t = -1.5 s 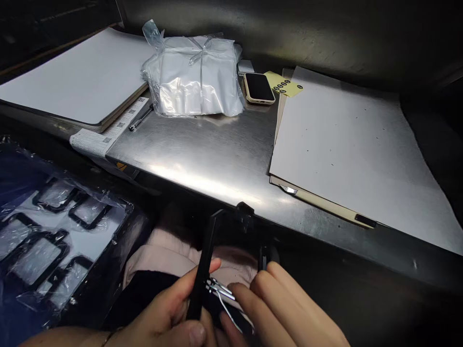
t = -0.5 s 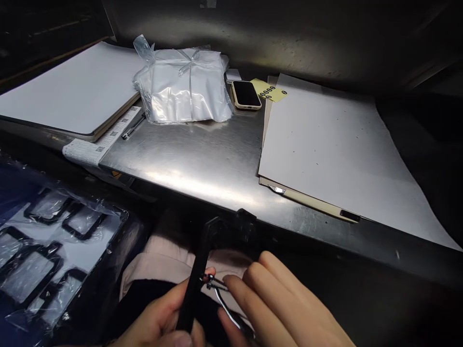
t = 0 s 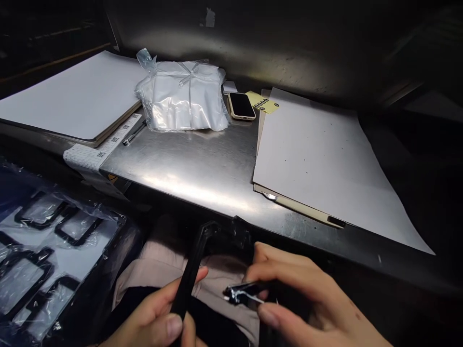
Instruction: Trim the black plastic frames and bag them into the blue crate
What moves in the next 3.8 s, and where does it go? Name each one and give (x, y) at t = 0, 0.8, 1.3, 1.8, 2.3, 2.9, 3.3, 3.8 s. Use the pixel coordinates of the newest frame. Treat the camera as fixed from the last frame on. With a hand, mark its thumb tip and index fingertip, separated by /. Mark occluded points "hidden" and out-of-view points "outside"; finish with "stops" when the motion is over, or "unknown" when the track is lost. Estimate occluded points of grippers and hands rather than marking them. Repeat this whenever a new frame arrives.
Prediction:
black plastic frame: (213, 275) (206, 252) (212, 255) (173, 279) (170, 316) (179, 300) (194, 294) (206, 301)
metal nail clipper: (244, 294) (336, 196) stops
cream-handled craft knife: (304, 209) (304, 209) (304, 209) (304, 209) (281, 196) (291, 213) (269, 277) (254, 277)

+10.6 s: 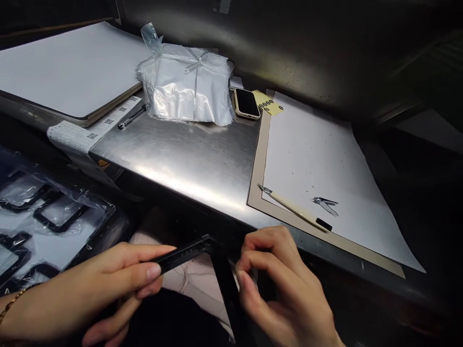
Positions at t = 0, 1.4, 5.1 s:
black plastic frame: (194, 277) (194, 275) (175, 260)
left hand: (160, 261)/(184, 261) (160, 259)/(183, 254) (153, 267)/(145, 267)
right hand: (236, 261)/(235, 275) (225, 252)/(216, 249) (201, 244)/(194, 246)

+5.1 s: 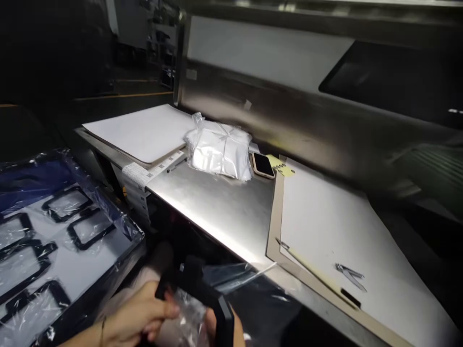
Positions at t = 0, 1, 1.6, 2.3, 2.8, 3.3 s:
black plastic frame: (195, 304) (178, 337) (172, 324) (159, 325) (186, 318) outside
clear plastic bag: (192, 313) (200, 278) (188, 310) (178, 317) (187, 306) (179, 345)
left hand: (178, 302)/(169, 301) (194, 284)/(194, 272) (178, 276)/(176, 296) (167, 274)/(167, 287) (169, 278)/(169, 296) (151, 339)/outside
right hand: (220, 293)/(212, 293) (213, 289)/(214, 312) outside/(198, 337) outside (210, 285)/(207, 287) outside

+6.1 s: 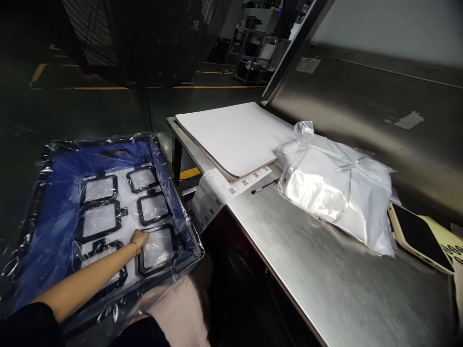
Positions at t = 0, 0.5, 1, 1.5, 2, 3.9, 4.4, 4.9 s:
large white separator sheet: (235, 135) (235, 135) (235, 135) (235, 135) (240, 138) (100, 223) (134, 225) (135, 225)
left hand: (152, 231)/(150, 230) (154, 233)/(154, 221) (136, 234)/(133, 225) (141, 231)/(139, 222) (107, 224)/(99, 220) (91, 222)/(89, 208) (131, 203)/(130, 194) (132, 202)/(130, 193)

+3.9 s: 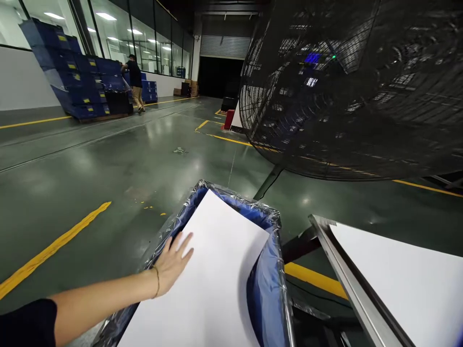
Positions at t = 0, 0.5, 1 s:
large white separator sheet: (203, 280) (208, 288) (207, 288)
left hand: (195, 268)/(199, 251) (216, 259)/(220, 248) (216, 256)/(219, 245)

